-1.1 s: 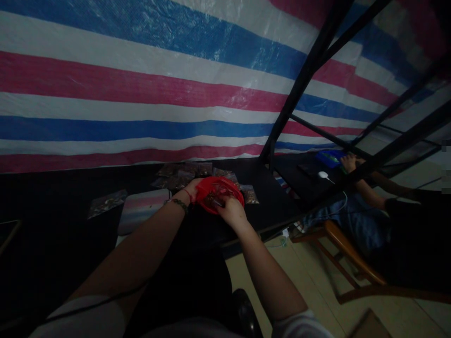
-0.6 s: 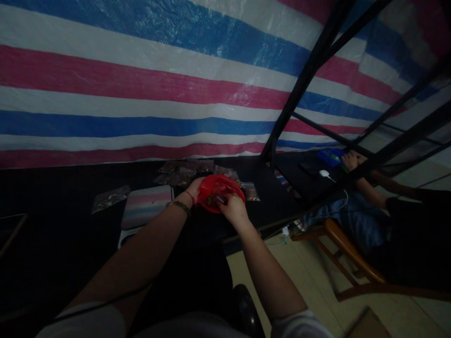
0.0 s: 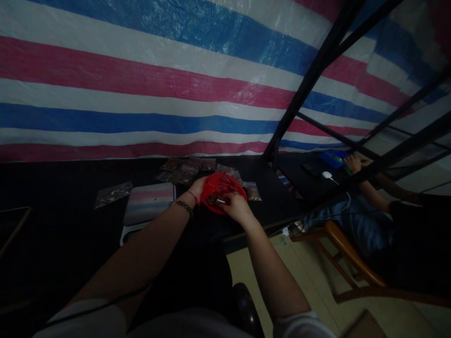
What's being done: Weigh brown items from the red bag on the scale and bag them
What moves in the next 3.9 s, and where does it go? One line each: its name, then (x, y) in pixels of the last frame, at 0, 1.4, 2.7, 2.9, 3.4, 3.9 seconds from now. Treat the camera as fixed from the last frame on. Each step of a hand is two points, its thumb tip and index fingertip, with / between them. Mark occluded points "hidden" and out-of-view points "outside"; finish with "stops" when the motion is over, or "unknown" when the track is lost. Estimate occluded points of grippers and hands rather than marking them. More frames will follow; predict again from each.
red plastic bag: (222, 191) (215, 190) (219, 189) (219, 188) (212, 188) hidden
small metal cup: (219, 201) (213, 198) (214, 195) (214, 194) (221, 194) (217, 200)
left hand: (215, 177)/(224, 178) (200, 178)/(209, 174) (205, 183)/(212, 177) (204, 182)/(212, 177) (199, 181)/(207, 174) unknown
right hand: (221, 205)/(220, 198) (212, 203)/(213, 196) (212, 200)/(213, 191) (211, 200)/(213, 189) (220, 201)/(220, 189) (219, 206)/(215, 197)

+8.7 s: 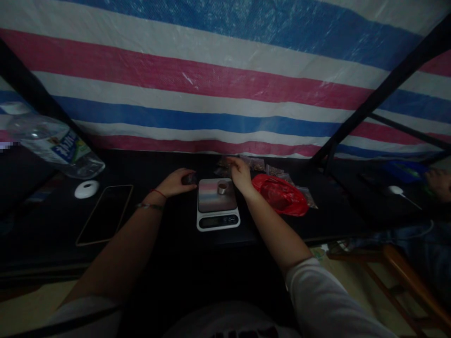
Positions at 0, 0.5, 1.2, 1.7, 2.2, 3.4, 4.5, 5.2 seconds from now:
small metal cup: (222, 189) (222, 189) (222, 189) (222, 188) (227, 175) (224, 175) stops
clear zip bag of brown items: (190, 179) (186, 173) (183, 166) (190, 164) (191, 165) (189, 163) (236, 247) (239, 246)
left hand: (196, 187)/(196, 173) (193, 177)/(193, 167) (190, 168)/(185, 156) (197, 165)/(193, 155) (200, 169)/(194, 158) (195, 165)/(193, 159) (232, 249)/(234, 238) (233, 245)/(237, 231)
right hand: (233, 167)/(226, 161) (230, 168)/(224, 166) (237, 165)/(229, 164) (221, 181)/(217, 172) (225, 180)/(222, 169) (222, 181)/(219, 167) stops

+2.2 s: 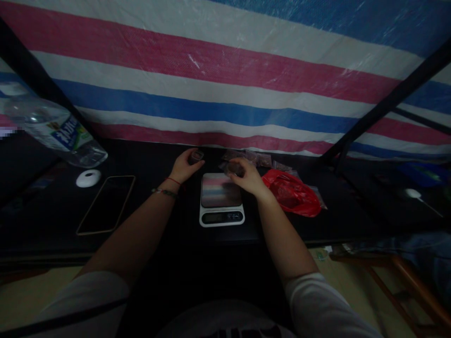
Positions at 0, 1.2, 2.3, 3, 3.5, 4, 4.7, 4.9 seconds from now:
small metal cup: (233, 169) (229, 169) (229, 169) (228, 169) (228, 170) (224, 177) (221, 180) (221, 180)
clear zip bag of brown items: (196, 157) (193, 155) (241, 246) (244, 244) (234, 240) (189, 143) (191, 154) (189, 155)
left hand: (204, 162)/(199, 150) (199, 158)/(197, 151) (237, 247)/(239, 236) (237, 243)/(242, 229) (231, 240)/(237, 229) (198, 146)/(194, 141) (199, 157)/(189, 146) (199, 157)/(192, 151)
right hand: (230, 175)/(228, 163) (227, 175)/(225, 161) (227, 174)/(225, 160) (226, 175)/(223, 161) (225, 176)/(223, 162) (221, 182)/(219, 170) (235, 164)/(232, 163) (241, 164)/(233, 157)

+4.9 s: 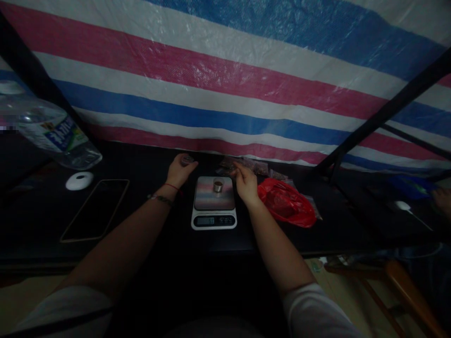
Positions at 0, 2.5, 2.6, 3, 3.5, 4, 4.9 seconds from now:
small metal cup: (218, 187) (223, 176) (223, 176) (222, 176) (221, 174) (220, 184) (217, 186)
clear zip bag of brown items: (187, 161) (215, 177) (215, 178) (216, 178) (206, 175) (185, 177) (211, 167)
left hand: (197, 163)/(190, 157) (224, 186)/(219, 179) (224, 186)/(220, 179) (222, 186)/(219, 179) (214, 179)/(212, 174) (178, 157)/(201, 169) (199, 170)/(213, 166)
right hand: (238, 172)/(231, 164) (222, 182)/(225, 162) (223, 182)/(225, 162) (223, 183)/(226, 163) (223, 183)/(220, 168) (220, 189)/(216, 176) (230, 165)/(229, 166)

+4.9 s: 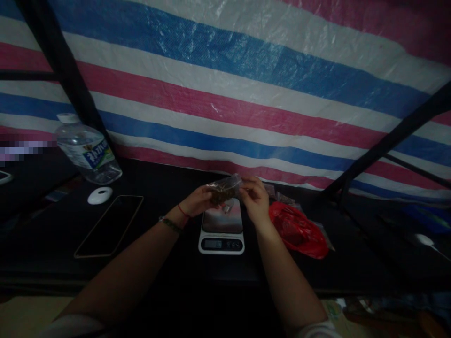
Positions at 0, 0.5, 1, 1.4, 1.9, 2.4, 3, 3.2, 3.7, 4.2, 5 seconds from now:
clear zip bag of brown items: (223, 190) (232, 187) (233, 192) (230, 200) (229, 203) (231, 205) (227, 208) (227, 208) (227, 207) (234, 198) (228, 189)
left hand: (212, 193)/(225, 188) (229, 198)/(227, 189) (228, 198)/(228, 190) (229, 198)/(228, 195) (225, 193)/(222, 192) (226, 195)/(224, 194) stops
right hand: (241, 189)/(240, 189) (238, 190)/(236, 188) (238, 191)/(234, 190) (236, 192)/(232, 194) (235, 193)/(234, 194) (238, 192)/(236, 195) (231, 196)/(230, 198) (229, 196)/(229, 199) (230, 195)/(231, 200) (245, 188)/(243, 193) (231, 193)/(229, 191)

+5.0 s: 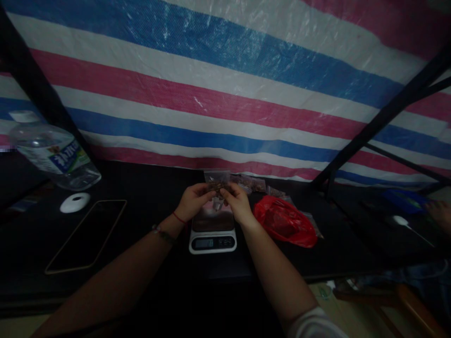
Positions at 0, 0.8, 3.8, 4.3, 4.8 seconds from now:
red plastic bag: (285, 222) (285, 222) (264, 227) (254, 220) (266, 228)
small filled zip bag: (316, 226) (316, 226) (316, 226) (316, 226) (298, 209)
left hand: (217, 194)/(215, 190) (214, 192)/(214, 190) (269, 231)/(267, 235) (262, 219)/(260, 223) (274, 224)/(277, 226)
right hand: (219, 190)/(218, 188) (223, 187)/(220, 191) (297, 232)/(288, 229) (284, 228)/(270, 220) (309, 216)/(298, 210)

